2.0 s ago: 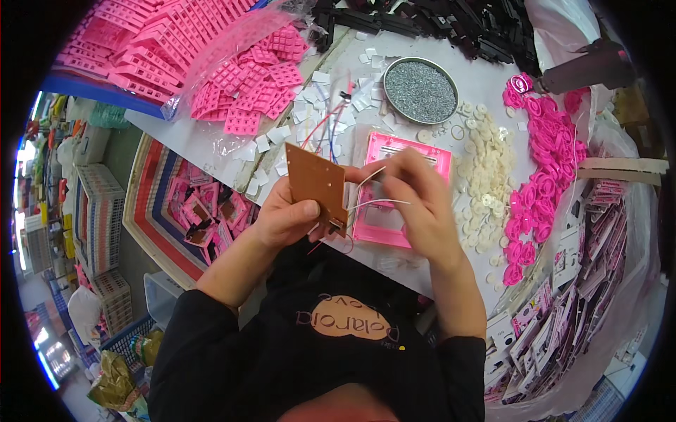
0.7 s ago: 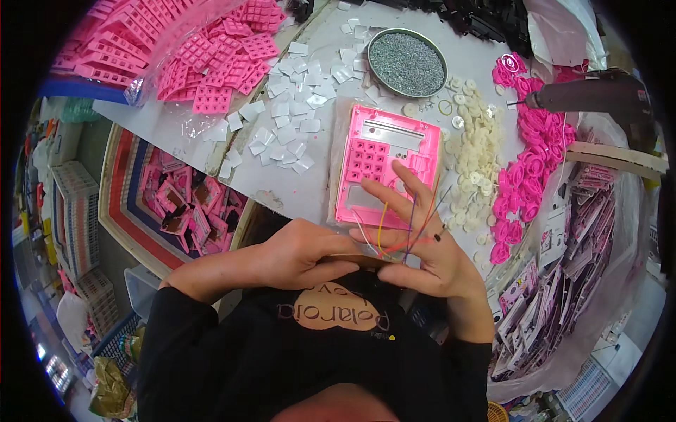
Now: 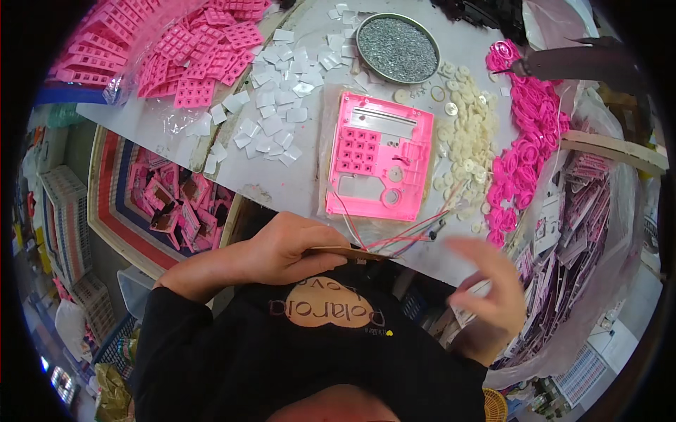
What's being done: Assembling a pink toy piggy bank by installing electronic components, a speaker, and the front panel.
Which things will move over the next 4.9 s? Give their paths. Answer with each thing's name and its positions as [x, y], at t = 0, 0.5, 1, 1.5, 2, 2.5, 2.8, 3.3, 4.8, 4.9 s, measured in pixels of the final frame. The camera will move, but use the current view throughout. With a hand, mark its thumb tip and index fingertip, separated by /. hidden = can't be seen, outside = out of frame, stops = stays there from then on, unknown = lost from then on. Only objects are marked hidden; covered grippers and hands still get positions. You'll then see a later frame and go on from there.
brown circuit board with wires: [346, 252] [348, 243] [365, 156] [360, 153] [365, 149] [360, 150] [363, 150] stops
gray electric screwdriver: [576, 63] [576, 63] [576, 63] [576, 63] [576, 63] [576, 63] [576, 63] [589, 70] [556, 178] [557, 181]
small white backing paper: hidden hidden [356, 214] [350, 206] [343, 203] stops
left hand: [337, 266]/[351, 252] [345, 262]/[359, 252] [319, 264]/[335, 213] [327, 188]/[322, 179] [341, 212]/[350, 171] [362, 96]/[360, 93] [385, 51]/[381, 51] [415, 43]/[400, 38] [392, 53]/[391, 51] [393, 51]/[391, 49]
right hand: [452, 300]/[450, 246] [361, 260]/[350, 220] [364, 147]/[364, 127] [359, 143]/[357, 124] [388, 161]/[403, 116] [363, 194]/[359, 157] [359, 196]/[360, 158] [571, 59]/[573, 43] [498, 153]/[520, 129] [495, 154]/[518, 128]

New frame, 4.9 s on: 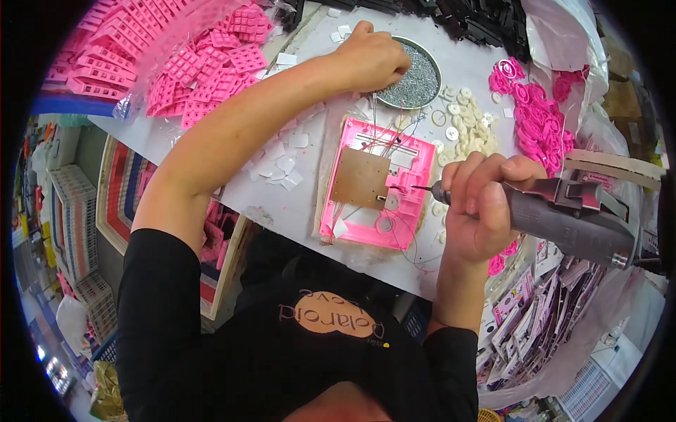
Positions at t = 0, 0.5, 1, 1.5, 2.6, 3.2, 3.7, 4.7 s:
gray electric screwdriver: [544, 216] [510, 190] [490, 176] [513, 222] [464, 238] [504, 240] [473, 155] [590, 114]
left hand: [394, 74]/[393, 71] [398, 51]/[386, 50] [354, 189]/[357, 186] [362, 200]/[363, 193] [393, 76]/[383, 71] [347, 211]/[345, 204] [335, 249]/[310, 234] [343, 217]/[338, 212]
right hand: [484, 186]/[509, 159] [429, 161]/[449, 136] [401, 148]/[425, 136] [417, 197]/[449, 168] [354, 212]/[385, 193] [382, 233]/[411, 189] [358, 135]/[380, 120] [371, 223]/[376, 185]

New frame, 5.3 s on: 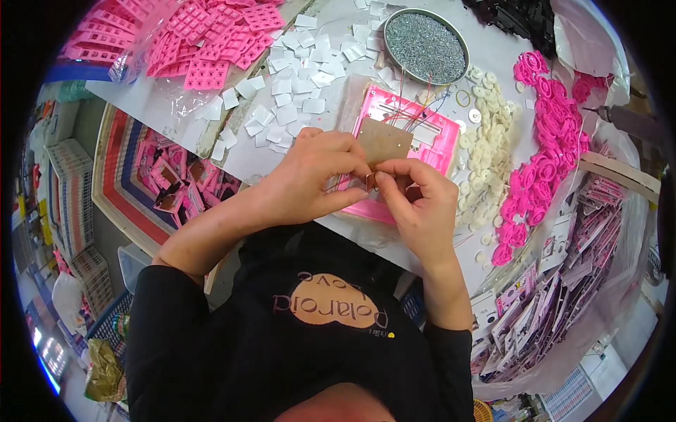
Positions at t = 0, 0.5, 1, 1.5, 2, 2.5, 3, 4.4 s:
left hand: [357, 191]/[359, 182] [359, 185]/[360, 180] [353, 186]/[355, 179] [362, 187]/[358, 183] [362, 189]/[358, 186] [354, 181]/[354, 174] [368, 195]/[373, 177] [355, 178]/[361, 175]
right hand: [381, 177]/[383, 171] [380, 182]/[383, 176] [385, 177]/[387, 170] [376, 193]/[379, 176] [374, 192]/[380, 181] [375, 193]/[381, 188] [376, 199]/[380, 190] [377, 217]/[372, 199]

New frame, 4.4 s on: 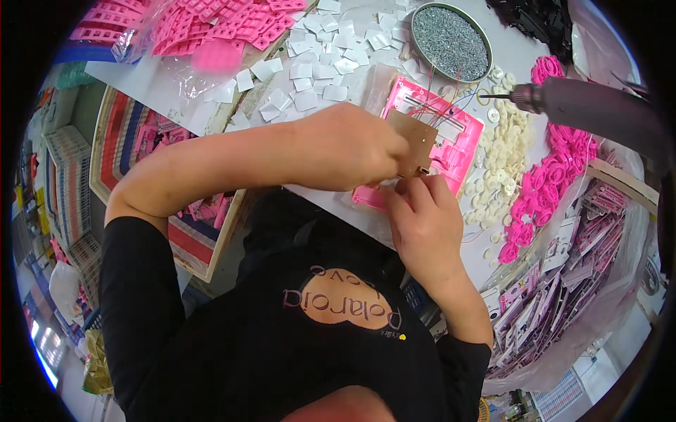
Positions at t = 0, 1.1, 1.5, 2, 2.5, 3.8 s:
small white backing paper: hidden [390, 181] [384, 176] [385, 173] [384, 169] [383, 165]
left hand: [375, 170]/[381, 167] [379, 176]/[372, 171] [376, 176]/[369, 170] [375, 174]/[362, 174] [376, 172]/[362, 170] [376, 171]/[363, 162]
right hand: [394, 211]/[390, 193] [404, 196]/[410, 180] [392, 209]/[392, 191] [386, 203]/[387, 186] [392, 197]/[394, 183] [388, 195]/[391, 182]

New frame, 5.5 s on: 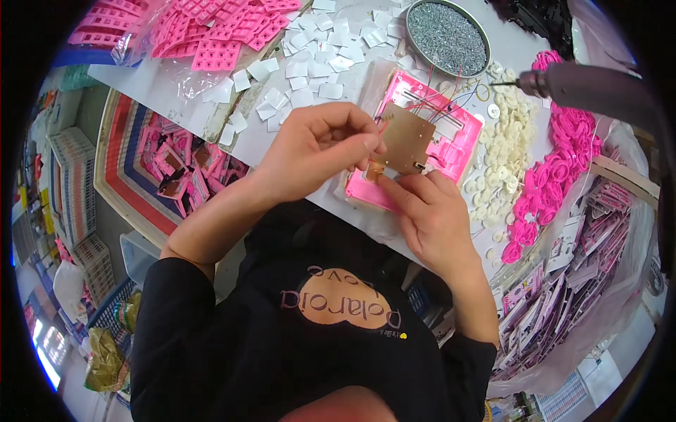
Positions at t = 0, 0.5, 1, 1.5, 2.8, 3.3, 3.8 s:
left hand: [369, 142]/[376, 145] [387, 206]/[391, 201] [427, 198]/[434, 195] [395, 226]/[415, 214] [432, 109]/[428, 96] [398, 74]/[398, 64] [427, 103]/[434, 97]
right hand: [398, 211]/[377, 174] [420, 185]/[419, 163] [424, 231]/[432, 223] [422, 224]/[426, 215] [441, 121]/[442, 128] [433, 108]/[442, 112] [442, 145]/[437, 122]

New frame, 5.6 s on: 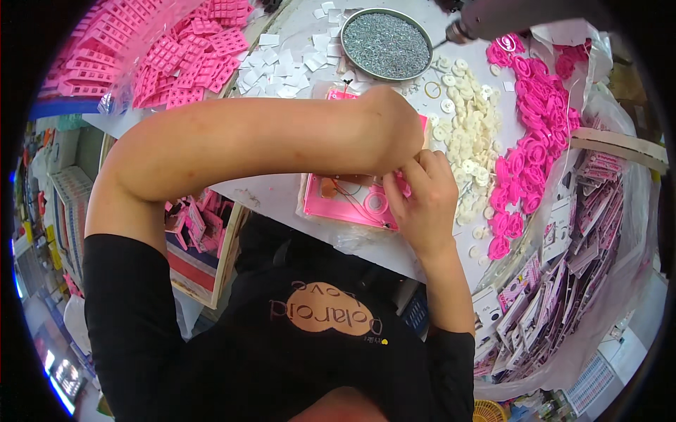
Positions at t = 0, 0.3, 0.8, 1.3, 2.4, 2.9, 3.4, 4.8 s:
left hand: [355, 164]/[365, 153] [358, 140]/[366, 128] [369, 154]/[376, 143] [375, 137]/[377, 131] [385, 114]/[388, 108] [360, 96]/[358, 93] [362, 130]/[358, 121] [342, 136]/[341, 128]
right hand: [391, 171]/[394, 166] [389, 168]/[392, 162] [389, 168]/[394, 162] [392, 164]/[399, 159] [408, 172]/[395, 155] [398, 166]/[390, 135] [383, 139]/[381, 122] [563, 97]/[578, 85]

